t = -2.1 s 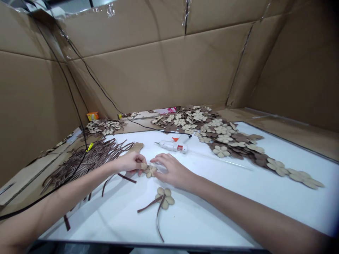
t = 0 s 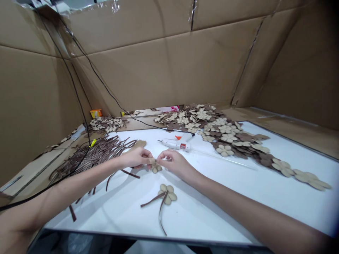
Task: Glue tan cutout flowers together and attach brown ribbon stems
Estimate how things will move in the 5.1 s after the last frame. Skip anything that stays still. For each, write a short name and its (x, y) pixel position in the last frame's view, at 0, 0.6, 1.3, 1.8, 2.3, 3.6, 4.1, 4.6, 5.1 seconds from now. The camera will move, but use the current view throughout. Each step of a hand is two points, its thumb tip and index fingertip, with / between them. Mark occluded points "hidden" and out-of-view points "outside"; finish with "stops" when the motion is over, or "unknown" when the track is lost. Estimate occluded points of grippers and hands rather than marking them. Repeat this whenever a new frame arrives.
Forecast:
tan flower with brown ribbon stem: (155, 167) (155, 167) (156, 168) (156, 168) (156, 168) (158, 169) (159, 170) (161, 168) (160, 160)
left hand: (158, 162)/(152, 165) (157, 163)/(150, 166) (157, 165)/(150, 167) (157, 165)/(151, 167) (156, 165)/(150, 167) (153, 168)/(155, 166) (155, 170)/(160, 167) (161, 169)/(159, 168) (163, 162)/(154, 163)
right hand: (158, 160)/(157, 163) (159, 163)/(158, 167) (160, 165)/(161, 167) (160, 168)/(158, 167) (161, 168)/(158, 169) (163, 164)/(157, 164) (163, 170)/(158, 164) (163, 159)/(162, 153) (163, 157)/(164, 157)

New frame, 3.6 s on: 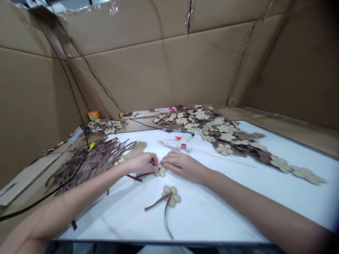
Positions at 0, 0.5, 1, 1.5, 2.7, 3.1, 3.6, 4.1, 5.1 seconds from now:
tan flower with brown ribbon stem: (160, 171) (162, 172) (163, 169) (163, 161) (163, 163) (163, 163) (164, 165) stops
left hand: (156, 170)/(157, 168) (158, 171)/(162, 168) (164, 170)/(161, 170) (166, 163)/(157, 165) (165, 163)/(158, 164) (166, 165)/(160, 165) (166, 166)/(160, 167) (165, 168)/(162, 169) (169, 167)/(165, 169)
right hand: (166, 165)/(159, 166) (166, 171)/(160, 165) (166, 160)/(164, 154) (166, 158)/(167, 158) (163, 158)/(164, 162) (164, 160)/(165, 164) (164, 162)/(166, 165) (165, 164)/(166, 166) (165, 161)/(167, 168)

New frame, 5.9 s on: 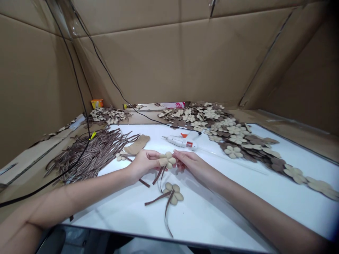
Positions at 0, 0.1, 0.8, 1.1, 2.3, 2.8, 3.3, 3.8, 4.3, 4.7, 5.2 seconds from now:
tan flower with brown ribbon stem: (168, 161) (168, 161) (166, 157) (167, 158) (154, 146) (155, 146) (156, 147) stops
white hot glue gun: (183, 142) (183, 142) (183, 142) (183, 142) (205, 150) (205, 160) (203, 162) (203, 162) (202, 163) (197, 170) (193, 177)
left hand: (170, 161)/(168, 161) (170, 160)/(167, 162) (167, 152)/(167, 159) (169, 155)/(167, 161) (154, 147)/(158, 149) (155, 146)/(159, 151) (155, 148)/(158, 152) stops
right hand: (172, 150)/(172, 164) (172, 151)/(173, 165) (169, 156)/(173, 165) (169, 155)/(173, 167) (198, 147)/(194, 144) (189, 152)/(188, 154) (194, 156)/(191, 158) (195, 155)/(192, 157) (194, 156)/(191, 158) (200, 158)/(191, 158) (215, 163)/(191, 157)

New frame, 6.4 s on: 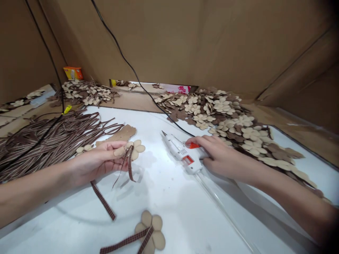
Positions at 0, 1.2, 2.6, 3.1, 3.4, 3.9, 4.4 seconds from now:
tan flower with brown ribbon stem: (133, 150) (139, 170) (141, 168) (139, 171) (136, 175) (137, 179) (139, 186)
white hot glue gun: (186, 155) (180, 143) stops
left hand: (130, 150)/(136, 150) (136, 178)/(138, 172) (130, 164)/(134, 176) (134, 167)/(139, 163) (140, 182)/(136, 177) (141, 188)/(135, 183) (138, 189)/(136, 193)
right hand: (207, 156)/(187, 145) (134, 169)/(142, 173) (138, 160)/(145, 171) (135, 164)/(138, 174) (133, 172)/(139, 177) (135, 178)/(144, 183) (135, 187)/(144, 183)

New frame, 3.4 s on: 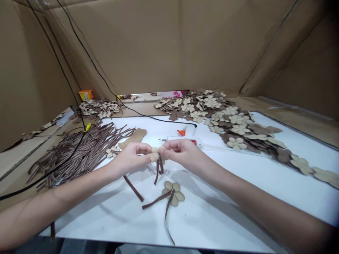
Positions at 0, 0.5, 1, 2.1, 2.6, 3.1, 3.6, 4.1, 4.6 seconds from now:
tan flower with brown ribbon stem: (158, 155) (159, 158) (162, 161) (155, 143) (155, 147) stops
left hand: (163, 156)/(158, 159) (164, 160)/(158, 163) (162, 161)/(160, 168) (154, 149)/(156, 153) (153, 147)/(152, 153) (154, 145)/(154, 152) (158, 151)/(153, 155) stops
right hand: (157, 152)/(160, 157) (158, 155)/(164, 160) (160, 160)/(164, 161) (157, 153)/(164, 158) (161, 156)/(169, 160) (159, 153)/(164, 160) stops

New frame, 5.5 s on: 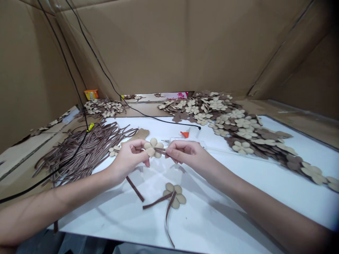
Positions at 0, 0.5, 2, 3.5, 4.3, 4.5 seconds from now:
left hand: (159, 150)/(152, 154) (159, 151)/(153, 154) (153, 145)/(161, 150) (162, 153)/(157, 158) stops

